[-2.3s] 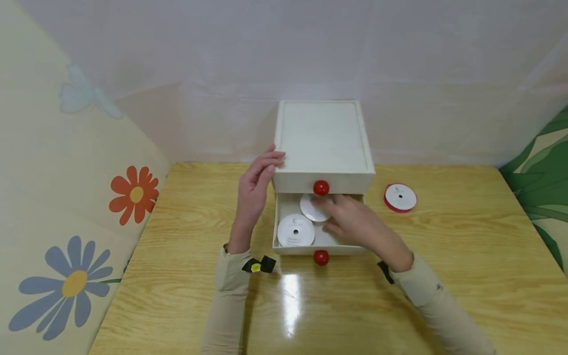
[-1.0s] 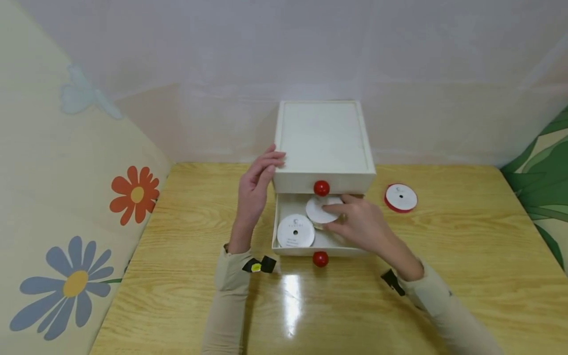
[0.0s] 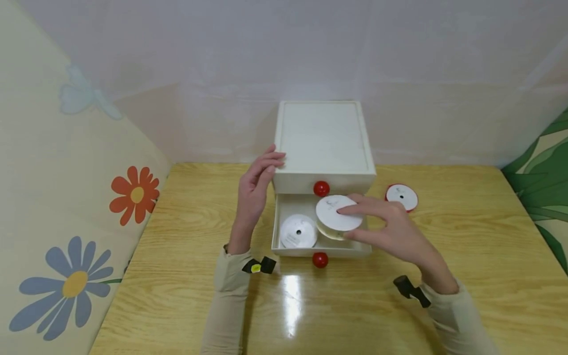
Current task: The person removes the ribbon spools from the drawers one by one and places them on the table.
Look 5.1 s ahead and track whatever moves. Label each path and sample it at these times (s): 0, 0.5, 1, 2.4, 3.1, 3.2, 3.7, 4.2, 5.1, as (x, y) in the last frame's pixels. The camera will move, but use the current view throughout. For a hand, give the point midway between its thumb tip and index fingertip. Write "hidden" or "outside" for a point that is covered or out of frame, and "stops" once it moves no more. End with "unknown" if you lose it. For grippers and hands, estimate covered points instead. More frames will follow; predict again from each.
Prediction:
pale yellow ribbon spool: (338, 216) (371, 201) (404, 188) (437, 171) (437, 183) (437, 184) (437, 191) (436, 195) (432, 199)
right hand: (334, 224) (370, 211) (402, 199) (430, 173) (432, 183) (431, 184) (431, 191) (430, 195) (425, 199)

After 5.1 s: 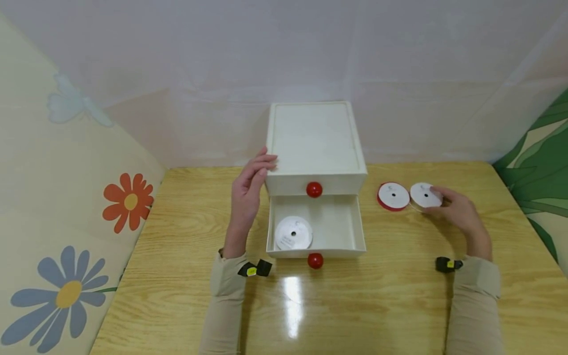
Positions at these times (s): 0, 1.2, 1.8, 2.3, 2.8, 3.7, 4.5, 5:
white ribbon spool: (293, 234) (293, 234) (293, 234) (293, 234) (290, 234) (300, 228) (344, 210) (386, 194)
right hand: (419, 197) (367, 204) (312, 231) (297, 236) (288, 242) (294, 236) (344, 221) (389, 200)

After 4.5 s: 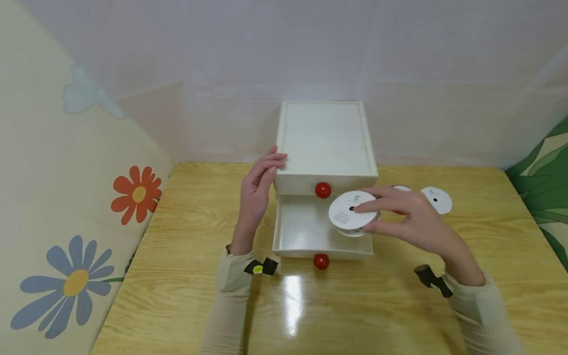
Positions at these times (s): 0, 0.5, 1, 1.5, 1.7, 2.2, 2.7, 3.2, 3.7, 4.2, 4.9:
white ribbon spool: (353, 212) (396, 197) (445, 174) (463, 185) (467, 190) (472, 201) (465, 206) stops
right hand: (352, 222) (398, 204) (440, 180) (457, 187) (458, 190) (459, 202) (454, 210) (455, 210) (446, 187) (390, 217) (317, 272)

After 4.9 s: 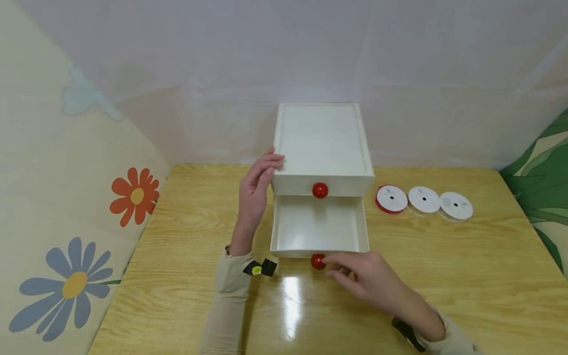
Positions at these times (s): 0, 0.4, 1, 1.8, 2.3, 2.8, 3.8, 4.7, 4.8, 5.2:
white drawer with red knob: (319, 229) (320, 229) (319, 221) (318, 205) stops
white drawer with red knob: hidden hidden hidden (316, 217) (316, 217) (316, 217) (317, 216) (317, 225) (317, 226) (316, 232)
right hand: (315, 270) (304, 268) (306, 254) (305, 214) (305, 209) (309, 210) (305, 224) (306, 239) (305, 242) (304, 253)

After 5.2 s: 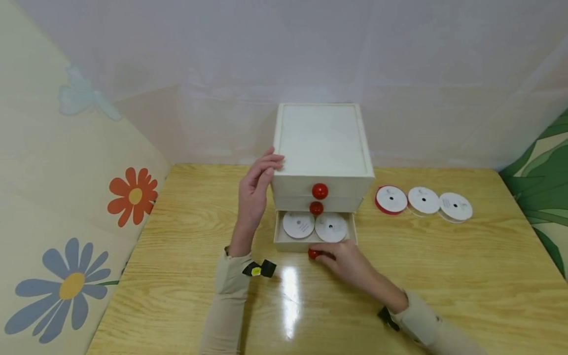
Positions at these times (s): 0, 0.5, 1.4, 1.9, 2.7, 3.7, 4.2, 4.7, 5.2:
pink ribbon spool: (298, 224) (298, 224) (298, 224) (298, 224) (298, 241) (305, 241) (324, 241) (356, 236) (386, 223)
right hand: (304, 254) (305, 266) (308, 266) (298, 245) (289, 246) (298, 243) (320, 243) (352, 237) (381, 225)

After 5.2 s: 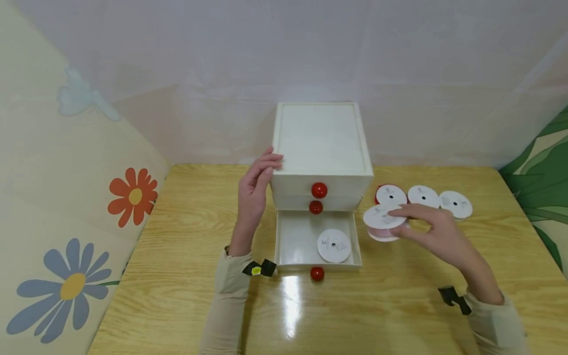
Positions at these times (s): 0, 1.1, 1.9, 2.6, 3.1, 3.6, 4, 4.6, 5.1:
pink ribbon spool: (385, 222) (396, 220) (396, 225) stops
white ribbon spool: (334, 246) (334, 246) (334, 246) (334, 246) (334, 246) (334, 246) (333, 245) (333, 245) (298, 227)
right hand: (381, 223) (389, 220) (389, 230) (378, 227) (337, 241) (320, 253) (315, 248) (326, 249) (308, 235)

